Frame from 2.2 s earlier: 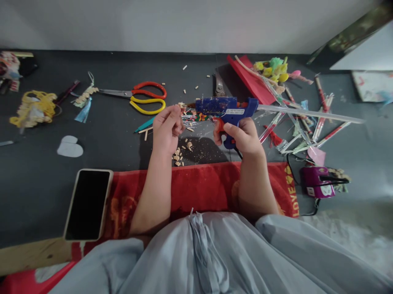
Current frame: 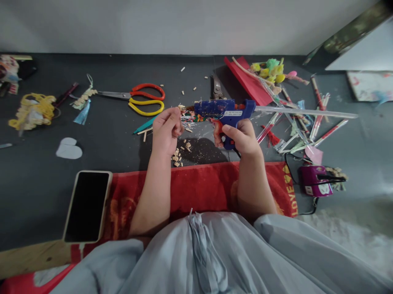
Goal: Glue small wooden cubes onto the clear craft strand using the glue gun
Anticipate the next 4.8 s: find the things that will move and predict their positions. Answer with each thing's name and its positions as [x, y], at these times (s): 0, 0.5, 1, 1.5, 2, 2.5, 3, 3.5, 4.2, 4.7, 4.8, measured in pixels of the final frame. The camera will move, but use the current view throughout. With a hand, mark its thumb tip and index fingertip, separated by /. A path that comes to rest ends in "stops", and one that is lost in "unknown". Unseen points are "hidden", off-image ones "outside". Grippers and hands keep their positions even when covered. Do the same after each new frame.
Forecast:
blue hot glue gun: [225, 111] [228, 109] [228, 110] [228, 111] [239, 112] [253, 144] [251, 145] [248, 147] stops
small cluster of wooden cubes: [181, 108] [181, 108] [182, 108] [182, 108] [181, 107] [175, 107] [174, 108] [172, 106] [186, 113] [190, 114] [190, 114]
clear plastic sleeve with red print: hidden hidden hidden hidden [215, 125] [215, 125] [215, 125] [210, 119] [208, 139] stops
left hand: [180, 104]/[180, 114] [180, 104]/[180, 114] [181, 104]/[180, 116] [182, 105]/[180, 117] [181, 105]/[182, 112] [173, 101]/[176, 109] [172, 106]/[176, 111] [168, 103]/[176, 109] [184, 109]/[185, 117] [191, 110]/[187, 119] [190, 110]/[187, 119]
right hand: [222, 127]/[219, 136] [222, 126]/[219, 136] [223, 126]/[220, 137] [223, 126]/[221, 137] [229, 125]/[223, 129] [258, 153]/[258, 140] [238, 141]/[235, 138] [222, 135]/[218, 134] [201, 136]/[206, 134] [198, 120]/[198, 118] [199, 117]/[197, 118]

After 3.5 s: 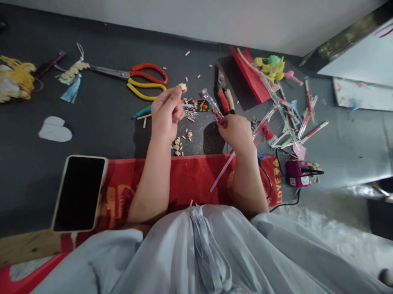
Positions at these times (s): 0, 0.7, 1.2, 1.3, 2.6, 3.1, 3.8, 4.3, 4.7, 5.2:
small cluster of wooden cubes: [182, 87] [195, 96] [199, 98] [199, 99] [201, 99] [202, 100] [202, 101] [202, 101] [202, 100] [203, 98]
clear plastic sleeve with red print: [214, 109] [211, 128] stops
left hand: [180, 82]/[184, 92] [195, 91]/[193, 101] [199, 94]/[194, 104] [199, 94]/[194, 104] [202, 98]/[197, 105] [202, 98]/[196, 107] [203, 99]/[197, 109] [203, 99]/[195, 109] [200, 95]/[196, 107] [202, 97]/[200, 115]
right hand: [223, 126]/[219, 126] [208, 123]/[213, 121] [208, 105]/[207, 104] [209, 102]/[207, 102] [202, 101]/[203, 100] [206, 101]/[207, 100] [204, 107]/[197, 102] [203, 106]/[197, 102] [203, 105]/[197, 101] [204, 104]/[200, 99]

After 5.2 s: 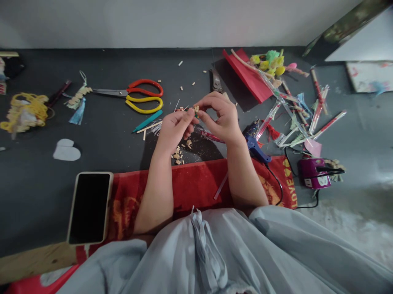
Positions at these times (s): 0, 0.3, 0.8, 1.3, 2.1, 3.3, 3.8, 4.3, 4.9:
small cluster of wooden cubes: [196, 109] [197, 108] [207, 102] [197, 107] [198, 106] [191, 109] [193, 108] stops
left hand: [194, 108]/[195, 124] [184, 103]/[181, 117] [161, 99]/[155, 103] [202, 117]/[199, 115] [199, 113]/[192, 111] [183, 105]/[176, 102] [194, 111]/[187, 110] [193, 111]/[188, 110] [194, 113]/[192, 111]
right hand: [197, 114]/[193, 109] [198, 114]/[195, 110] [211, 101]/[201, 105] [200, 107]/[194, 108] [201, 104]/[193, 105] [194, 113]/[189, 108] [194, 113]/[188, 105] [194, 115]/[188, 105] [194, 115]/[191, 106]

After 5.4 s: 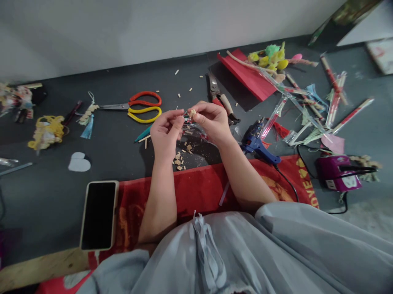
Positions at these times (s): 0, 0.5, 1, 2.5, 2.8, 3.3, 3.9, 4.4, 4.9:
left hand: [184, 117]/[183, 113] [179, 112]/[180, 114] [193, 119]/[188, 129] [190, 118]/[187, 120] [189, 118]/[187, 121] [189, 119]/[186, 120] [189, 119]/[186, 121] [181, 113]/[183, 113] [183, 117]/[181, 106]
right hand: [192, 117]/[191, 113] [197, 112]/[195, 109] [199, 112]/[194, 109] [190, 121]/[187, 116] [188, 122]/[186, 117] [187, 122]/[186, 118] [187, 122]/[185, 118] [194, 112]/[189, 110] [194, 109]/[187, 117]

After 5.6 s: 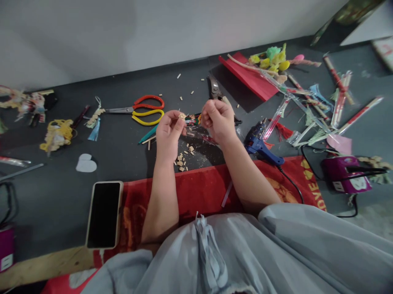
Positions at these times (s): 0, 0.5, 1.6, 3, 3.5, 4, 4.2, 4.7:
small cluster of wooden cubes: [182, 115] [182, 115] [190, 119] [190, 118] [190, 120] [190, 120] [188, 117] [188, 116]
left hand: [183, 119]/[183, 118] [184, 118]/[180, 116] [189, 124]/[185, 113] [190, 122]/[188, 121] [190, 123]/[189, 123] [190, 125]/[189, 125] [189, 120]/[186, 121] [184, 117]/[188, 120]
right hand: [207, 100]/[205, 115] [204, 102]/[201, 104] [190, 122]/[188, 117] [192, 122]/[186, 117] [191, 122]/[185, 118] [191, 123]/[185, 120] [190, 120]/[182, 117] [189, 119]/[183, 112]

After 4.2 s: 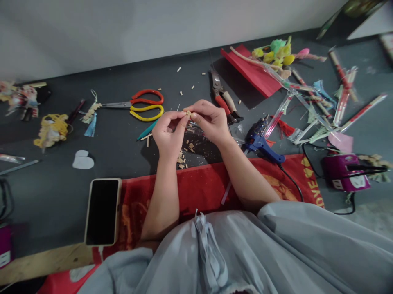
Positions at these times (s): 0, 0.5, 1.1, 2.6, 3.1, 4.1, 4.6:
blue hot glue gun: [257, 139] [257, 139] [257, 139] hidden [253, 107] [223, 107] [224, 107]
small cluster of wooden cubes: [189, 113] [188, 111] [178, 110] stops
left hand: [190, 116]/[186, 117] [184, 113]/[189, 116] [181, 109]/[178, 115] [179, 106]/[178, 113] [178, 106]/[178, 113] [178, 109]/[179, 116] [179, 110]/[178, 118]
right hand: [191, 116]/[182, 112] [190, 115]/[183, 107] [189, 120]/[195, 129] unknown

